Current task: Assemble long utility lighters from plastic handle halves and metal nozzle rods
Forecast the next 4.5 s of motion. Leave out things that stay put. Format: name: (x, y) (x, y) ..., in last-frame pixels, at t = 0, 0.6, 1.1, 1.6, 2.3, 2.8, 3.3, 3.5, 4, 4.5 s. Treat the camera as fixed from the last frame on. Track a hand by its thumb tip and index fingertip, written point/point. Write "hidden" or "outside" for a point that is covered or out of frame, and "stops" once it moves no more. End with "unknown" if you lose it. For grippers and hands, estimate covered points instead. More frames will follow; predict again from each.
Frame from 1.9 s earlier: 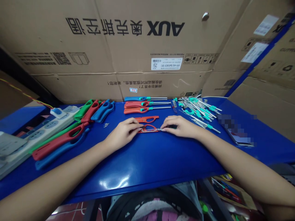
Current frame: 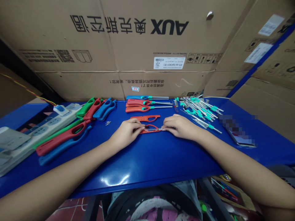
red plastic handle half: (146, 130) (146, 130) (146, 133) (145, 134) (145, 135) (144, 135) (150, 135) (151, 134) stops
metal nozzle rod with teal collar and wires: (161, 129) (161, 129) (156, 134) (156, 134) (156, 135) (159, 136) (185, 123) (185, 123) (182, 122) (181, 122)
left hand: (143, 128)/(147, 128) (142, 129)/(147, 128) (144, 131)/(149, 129) (145, 130)/(146, 132) (144, 133)/(145, 136) (145, 138)/(149, 130) (150, 139)/(154, 135) (149, 138)/(151, 137) (146, 140)/(154, 136) (146, 139)/(153, 136)
right hand: (163, 129)/(164, 131) (163, 129)/(164, 131) (159, 134)/(156, 132) (160, 133)/(160, 133) (159, 136)/(160, 136) (159, 134)/(161, 135) (159, 132)/(156, 133) (159, 133)/(155, 133) (162, 135)/(160, 136) (162, 137)/(156, 136)

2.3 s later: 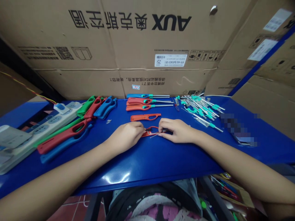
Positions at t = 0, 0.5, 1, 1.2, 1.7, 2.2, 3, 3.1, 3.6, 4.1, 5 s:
red plastic handle half: (146, 133) (145, 133) (151, 133) (152, 132) (151, 130) stops
metal nozzle rod with teal collar and wires: (157, 134) (159, 134) (186, 121) (186, 121) (183, 120) stops
left hand: (144, 132)/(146, 135) (146, 136)/(149, 128) (151, 138)/(154, 134) (150, 137)/(151, 135) (147, 138)/(154, 134) stops

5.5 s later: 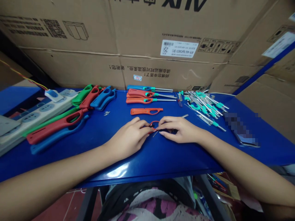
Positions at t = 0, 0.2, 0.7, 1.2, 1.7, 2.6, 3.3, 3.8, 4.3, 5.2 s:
metal nozzle rod with teal collar and wires: (184, 116) (185, 117) (185, 117) (185, 117) (187, 116) (163, 129) (182, 123) stops
teal plastic trigger: hidden hidden hidden hidden hidden hidden hidden hidden (166, 118) (159, 124)
right hand: (162, 134)/(156, 132) (162, 134)/(155, 132) (163, 133)/(156, 132) (162, 134)/(156, 132) (165, 130)/(158, 130) (166, 131)/(163, 131) (195, 105)/(193, 106) (196, 106)/(196, 108) (171, 119)/(172, 120) (165, 125)/(165, 126)

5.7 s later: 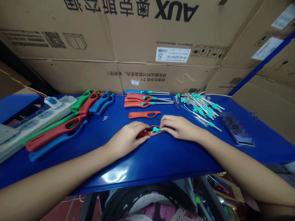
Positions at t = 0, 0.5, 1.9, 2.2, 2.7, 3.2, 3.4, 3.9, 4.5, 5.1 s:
metal nozzle rod with teal collar and wires: (161, 132) (185, 122) (185, 123) (185, 123) (185, 123) (164, 130) (165, 129) (164, 131) (166, 131) (176, 119)
right hand: (162, 129)/(160, 131) (158, 131)/(157, 131) (161, 131)/(158, 135) (161, 131)/(158, 134) (161, 132)/(158, 135) (167, 129)/(162, 128) (167, 130)/(165, 130) (166, 131)/(167, 131) (168, 132)/(167, 131) (160, 139)/(155, 137)

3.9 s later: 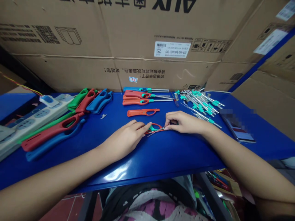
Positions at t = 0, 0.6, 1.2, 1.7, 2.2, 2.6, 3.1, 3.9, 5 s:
metal nozzle rod with teal collar and wires: (164, 129) (166, 128) (175, 117) stops
left hand: (143, 134)/(152, 126) (144, 134)/(153, 133) (147, 136)/(150, 129) (145, 137)/(149, 129) (146, 136)/(149, 130) (145, 137)/(149, 132) (148, 137)/(152, 135) stops
right hand: (165, 129)/(167, 128) (167, 129)/(167, 128) (159, 137)/(154, 135) stops

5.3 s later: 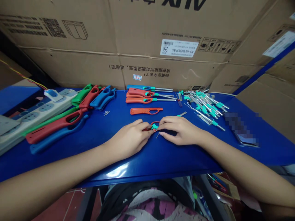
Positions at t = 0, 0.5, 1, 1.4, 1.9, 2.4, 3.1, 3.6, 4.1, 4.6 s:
red plastic handle half: (149, 129) (149, 129) (149, 129) (149, 129) (151, 127) (153, 125) (153, 126) (147, 128) stops
metal nozzle rod with teal collar and wires: (179, 115) (181, 115) (182, 114) (182, 115) (186, 124) stops
small clear gas tank: hidden hidden hidden hidden hidden hidden hidden (188, 97) (152, 119) (146, 117)
left hand: (151, 136)/(156, 134) (151, 136)/(156, 134) (151, 136)/(156, 134) (150, 136)/(156, 132) (150, 135)/(156, 133) (148, 130)/(155, 127) (148, 130)/(155, 127) (151, 130)/(155, 122) (153, 121)/(154, 120) (150, 116)/(146, 115)
right hand: (162, 134)/(157, 132) (162, 134)/(157, 132) (163, 134)/(158, 133) (162, 135)/(157, 133) (185, 103)/(183, 103) (190, 100)/(186, 95) (184, 102)/(182, 103) (188, 100)/(186, 97) (158, 123)/(154, 122) (156, 136)/(154, 132)

